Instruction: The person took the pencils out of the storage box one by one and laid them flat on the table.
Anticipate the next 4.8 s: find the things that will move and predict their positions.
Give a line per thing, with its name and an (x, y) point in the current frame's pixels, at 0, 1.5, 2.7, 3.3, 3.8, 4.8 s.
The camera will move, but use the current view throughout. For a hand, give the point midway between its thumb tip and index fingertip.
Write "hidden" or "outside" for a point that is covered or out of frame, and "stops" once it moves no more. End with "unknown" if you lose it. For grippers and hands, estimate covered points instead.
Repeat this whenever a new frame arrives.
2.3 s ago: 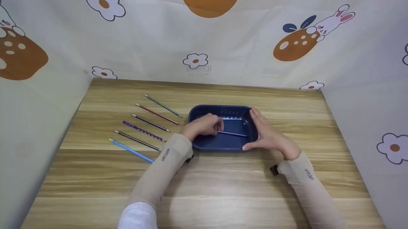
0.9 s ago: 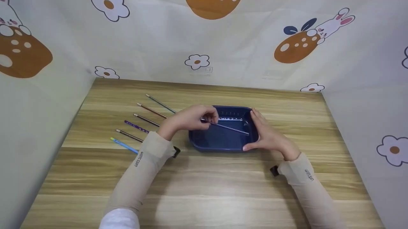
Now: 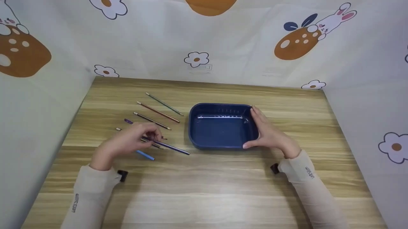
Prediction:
dark striped pencil: (165, 146) (127, 158) (124, 152) stops
left hand: (154, 143) (118, 155) (154, 140) (178, 134) (196, 132) (215, 122)

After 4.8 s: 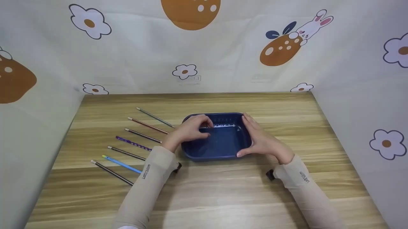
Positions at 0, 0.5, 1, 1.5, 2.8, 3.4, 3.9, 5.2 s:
teal-blue pencil: (218, 125) (218, 125) (218, 125) (215, 125) (219, 138) (220, 131) (220, 131) (147, 156)
left hand: (208, 132) (207, 131) (210, 132) (208, 131) (210, 140) (209, 132) (208, 132) (132, 159)

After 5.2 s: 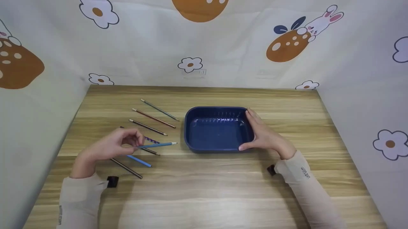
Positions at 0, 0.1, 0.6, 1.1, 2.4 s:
teal-blue pencil: (152, 146) (144, 147) (117, 162) (110, 176) (114, 172)
left hand: (136, 149) (128, 152) (100, 166) (96, 179) (102, 167)

